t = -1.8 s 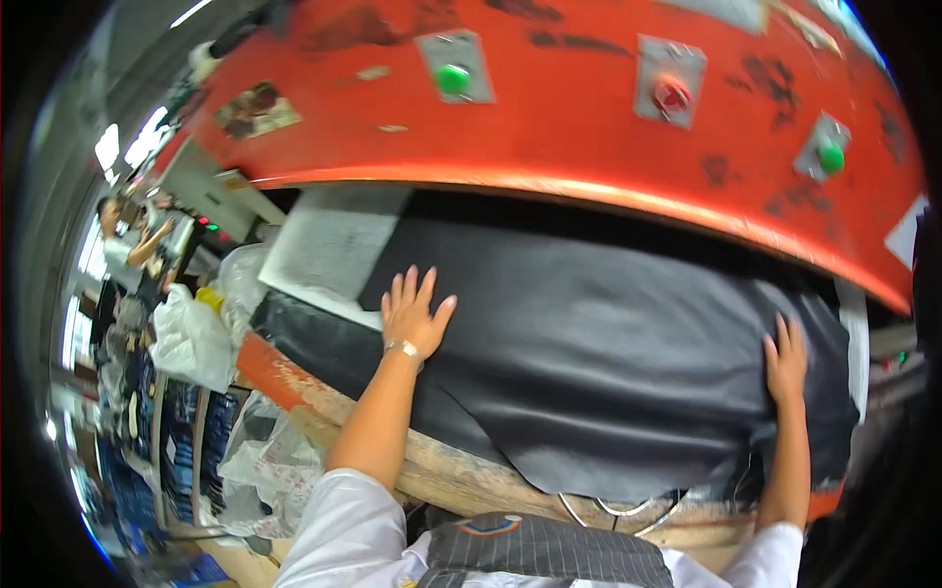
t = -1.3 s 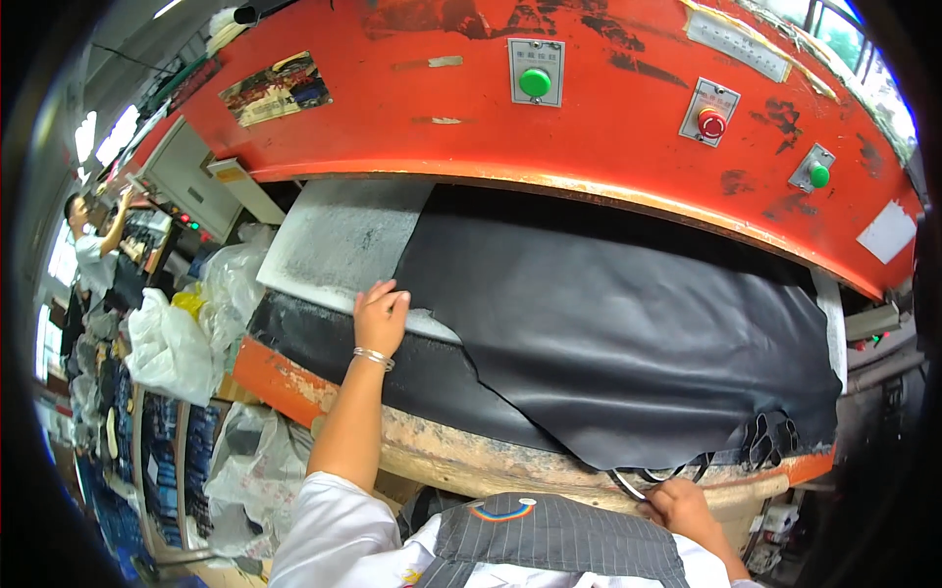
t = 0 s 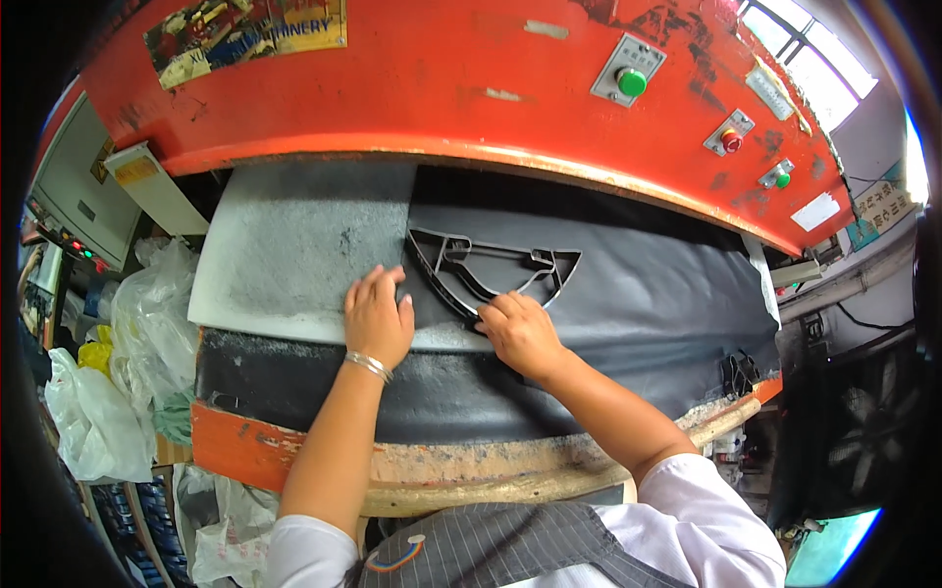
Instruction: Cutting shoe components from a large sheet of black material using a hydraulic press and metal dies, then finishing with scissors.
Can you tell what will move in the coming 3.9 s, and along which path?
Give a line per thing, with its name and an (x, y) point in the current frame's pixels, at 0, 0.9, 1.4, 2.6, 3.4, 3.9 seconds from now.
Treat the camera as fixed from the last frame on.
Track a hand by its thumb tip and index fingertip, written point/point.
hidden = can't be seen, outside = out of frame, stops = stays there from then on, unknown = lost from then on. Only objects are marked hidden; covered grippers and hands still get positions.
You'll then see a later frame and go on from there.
large black leather sheet: (589, 301) (589, 301) (630, 307) (623, 292) stops
sliding press table with cutting board: (478, 463) (478, 463) (478, 463) (478, 463) (593, 358) (597, 346)
left hand: (403, 298)/(396, 275) (401, 260)/(399, 245) (399, 260)/(392, 242) (613, 179)/(602, 193) (604, 369)/(592, 375) (592, 362)/(576, 369)
right hand: (482, 329)/(482, 315) (509, 322)/(538, 304) (511, 321)/(534, 296) (779, 145)/(787, 149) (665, 394)/(659, 354) (645, 384)/(653, 359)

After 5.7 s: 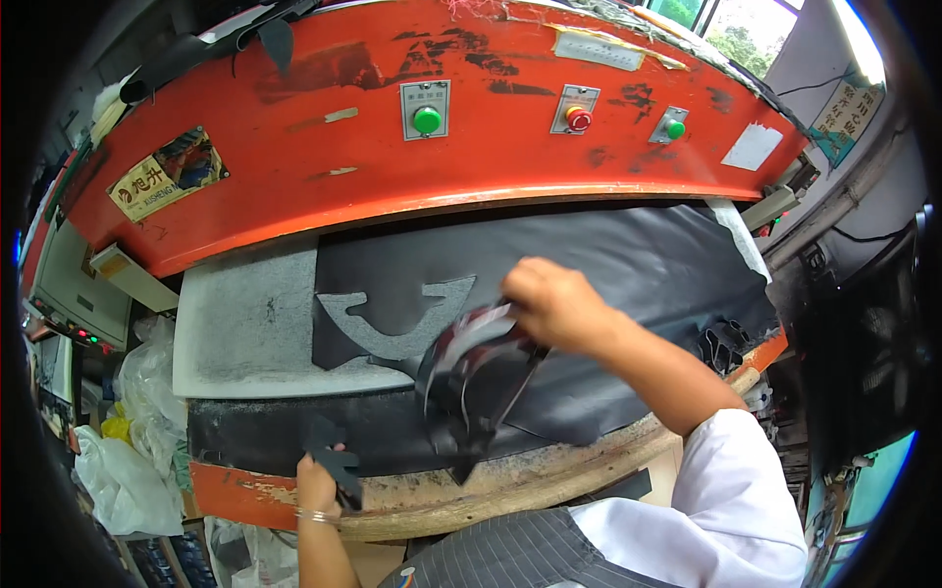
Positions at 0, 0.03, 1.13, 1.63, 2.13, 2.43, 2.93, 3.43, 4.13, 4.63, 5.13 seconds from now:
large black leather sheet: (567, 345) (567, 345) (567, 345) (567, 345) (545, 325) (577, 287) stops
large curved metal die: (478, 379) (477, 370) (456, 277) (455, 273) (463, 276) (463, 276) hidden hidden (445, 280) (553, 320) (655, 324)
sliding press table with cutting board: (515, 478) (515, 478) (515, 478) (515, 478) (515, 478) (515, 478) (515, 478) (504, 394) (535, 459) stops
curved black leather cutout: (336, 463) (330, 468) (362, 462) stops
left hand: (324, 445)/(330, 442) (326, 452)/(326, 445) (371, 322)/(363, 313) (373, 313)/(364, 307) (366, 315)/(352, 296) (505, 206)/(497, 206) (494, 342)/(474, 359) (479, 419)/(470, 427) (354, 380)/(356, 366) (559, 359)/(564, 342) (623, 355)/(646, 351)
right hand: (498, 332)/(498, 319) (504, 304)/(515, 295) (521, 301)/(533, 252) (523, 294)/(528, 260) (544, 293)/(555, 248) (759, 164)/(755, 157) (620, 291)/(631, 251) (525, 435)/(519, 411) (492, 305)/(489, 254) (591, 417)/(586, 357) (703, 386)/(684, 360)

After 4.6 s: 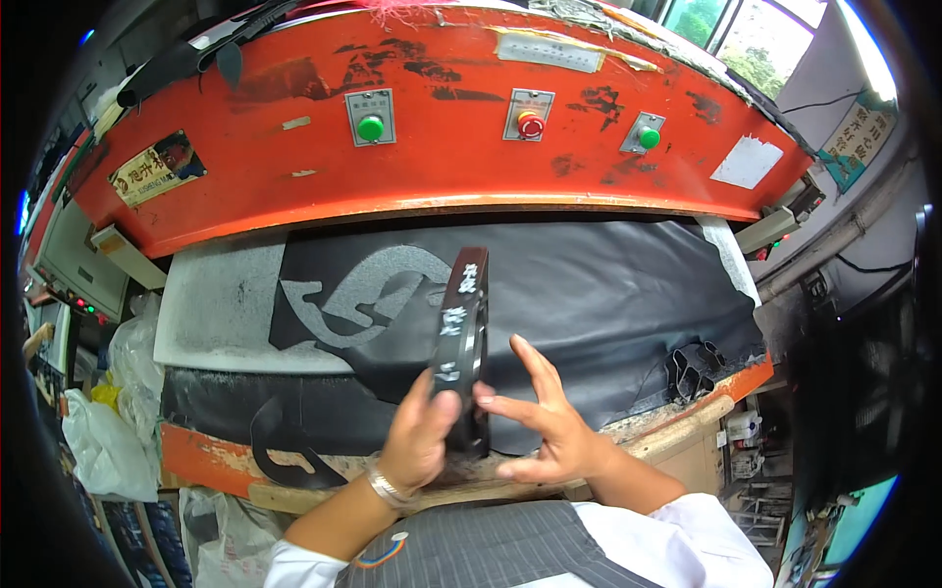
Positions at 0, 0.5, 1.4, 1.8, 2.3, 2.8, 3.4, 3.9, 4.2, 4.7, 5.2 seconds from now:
large black leather sheet: (537, 309) (537, 309) (537, 309) (537, 309) (557, 344) (595, 311) stops
large curved metal die: (464, 353) (598, 363) (530, 277) (530, 279) (537, 283) hidden hidden (541, 266) (530, 277) (507, 363) (680, 401)
sliding press table with cutting board: (486, 478) (486, 478) (486, 478) (486, 478) (486, 478) (486, 478) (511, 392) (551, 466) stops
curved black leather cutout: hidden (588, 424) (411, 415) (411, 415) (411, 415) (411, 415) (411, 415) (411, 415) (341, 451) (313, 425) (313, 425)
curved black leather cutout: hidden hidden hidden hidden hidden hidden hidden hidden hidden (445, 393) (524, 432)
left hand: (454, 398)/(474, 377) (554, 394)/(588, 390) (498, 333)/(492, 315) (500, 331)/(493, 316) (499, 330)/(488, 311) (373, 171)/(367, 192) (546, 414)/(524, 401) (468, 426)/(447, 402) (314, 465)/(301, 444) (439, 396)/(507, 376) (584, 380)/(606, 396)
right hand: (497, 459)/(490, 398) (646, 437)/(625, 407) (550, 328)/(528, 306) (555, 324)/(573, 299) (558, 323)/(576, 290) (714, 134)/(733, 120) (569, 419)/(560, 386) (572, 401)/(556, 359) (542, 330)/(528, 270) (540, 445)/(531, 366) (678, 367)/(680, 354)

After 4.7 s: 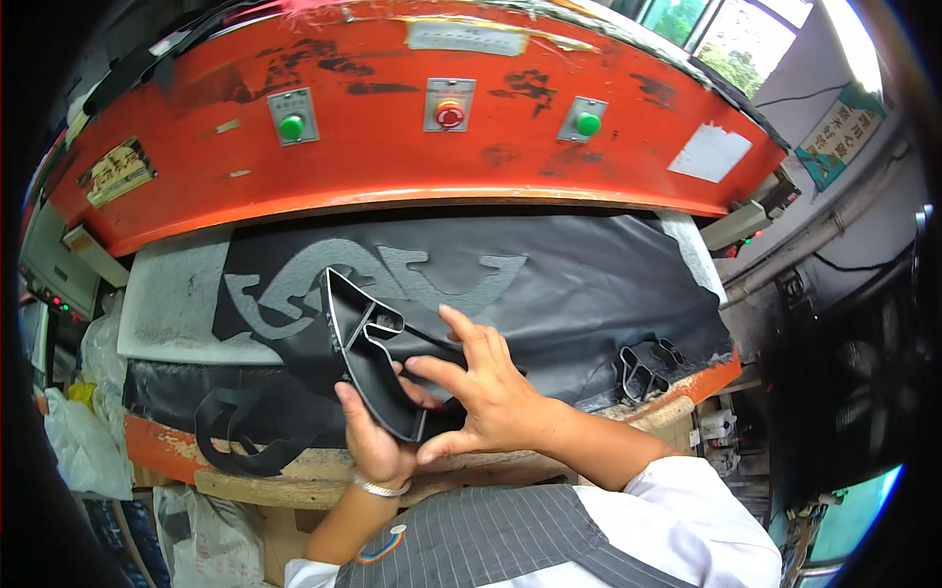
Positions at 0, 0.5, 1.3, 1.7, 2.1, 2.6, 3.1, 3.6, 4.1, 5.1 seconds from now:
large curved metal die: (386, 357) (585, 413) (501, 253) (506, 245) (505, 242) (519, 245) (513, 240) (506, 236) (501, 232) (653, 259)
sliding press table with cutting board: (456, 467) (456, 467) (456, 467) (456, 467) (456, 467) (456, 467) (456, 467) (492, 381) (587, 412) (587, 412)
curved black leather cutout: (380, 385) (524, 441) (408, 348) stops
left hand: (328, 385)/(399, 370) (482, 380)/(514, 398) (410, 306)/(398, 290) (422, 275)/(416, 270) (422, 271)/(417, 266) (369, 237)/(362, 237) (390, 295)/(375, 315) (487, 409)/(458, 391) (471, 381)/(463, 375) (615, 302)/(628, 302)
right hand: (423, 443)/(411, 362) (590, 373)/(587, 359) (532, 241)/(546, 245) (558, 268)/(567, 240) (558, 280)/(564, 245) (610, 230)/(632, 201) (552, 270)/(559, 237) (510, 405)/(502, 382) (526, 260)/(541, 214) (632, 374)/(625, 331)

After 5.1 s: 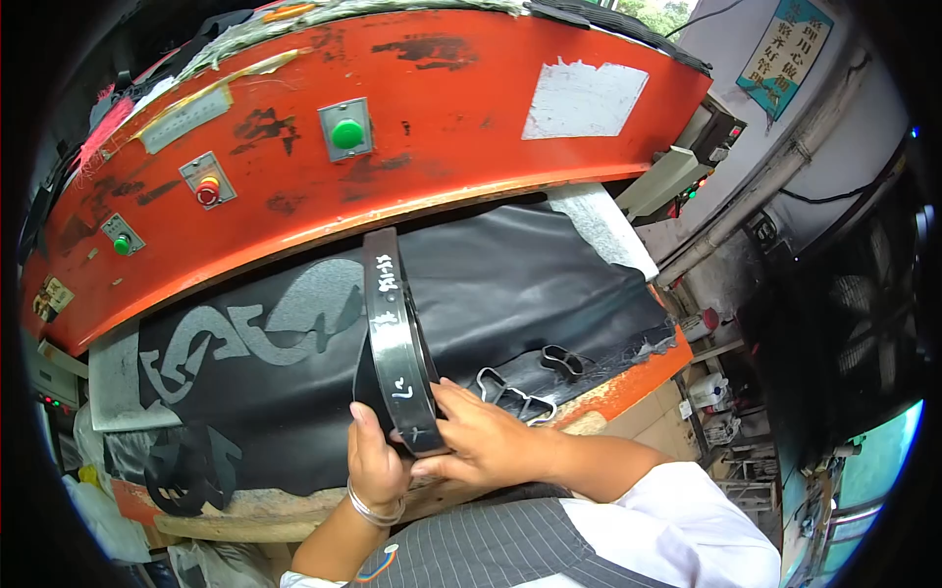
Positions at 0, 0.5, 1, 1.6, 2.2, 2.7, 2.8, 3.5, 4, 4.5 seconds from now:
large black leather sheet: (456, 323) (456, 323) (456, 323) (465, 351) (406, 352) stops
large curved metal die: (397, 345) (497, 278) (464, 275) (465, 275) hidden hidden hidden (457, 257) (474, 286) (467, 398)
sliding press table with cutting board: (442, 485) (442, 485) (442, 485) (442, 485) (442, 485) (410, 442) (411, 434) (483, 460) stops
curved black leather cutout: (365, 390) (323, 458) (303, 420) stops
curved black leather cutout: hidden hidden hidden hidden hidden hidden hidden hidden (406, 325) (450, 462)
left hand: (360, 405)/(413, 386) (290, 452)/(249, 443) (431, 334)/(422, 322) (431, 331)/(424, 317) (97, 329)/(113, 327) (400, 441)/(396, 436) (434, 450)/(425, 441) (446, 421)/(449, 413) (376, 337)/(406, 321) (412, 426)/(432, 405)
right hand: (423, 477)/(412, 424) (512, 338)/(503, 322) (496, 320)/(487, 300) (494, 316)/(511, 291) (370, 245)/(395, 199) (461, 465)/(452, 431) (472, 455)/(461, 430) (455, 320)/(437, 270) (456, 357)/(438, 301) (455, 406)/(426, 371)

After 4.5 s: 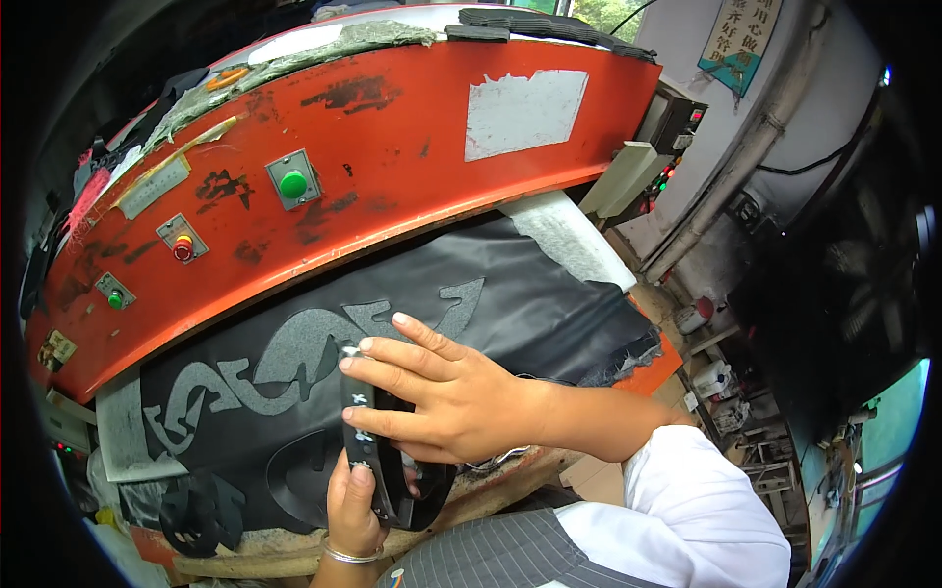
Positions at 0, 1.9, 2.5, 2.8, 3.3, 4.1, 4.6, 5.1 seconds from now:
large curved metal die: (380, 441) (468, 256) (466, 269) hidden hidden (475, 292) (509, 292) (199, 507)
sliding press table with cutting board: (456, 500) (456, 500) (456, 500) (456, 500) (394, 474) (409, 532) stops
curved black leather cutout: (299, 478) (299, 478) (299, 478) (299, 478) (299, 478) (324, 508) (197, 541) hidden
curved black leather cutout: (424, 497) (298, 468) (298, 468) (298, 468) (298, 468) (342, 515) (199, 531) hidden
curved black leather cutout: hidden hidden hidden hidden hidden (469, 281) (516, 288) (198, 491)
left hand: (361, 467)/(388, 444) (393, 337)/(385, 333) (165, 375)/(175, 372) (80, 371)/(94, 381) (401, 490)/(396, 484) (351, 523)/(296, 511) (225, 539)/(208, 530) (221, 513)/(215, 489)
right hand: (402, 445)/(363, 414) (528, 287)/(520, 255) (441, 311)/(443, 271) (258, 261)/(268, 241) (442, 493)/(434, 474) (517, 322)/(505, 260) (551, 324)/(558, 277) (258, 541)/(230, 492)

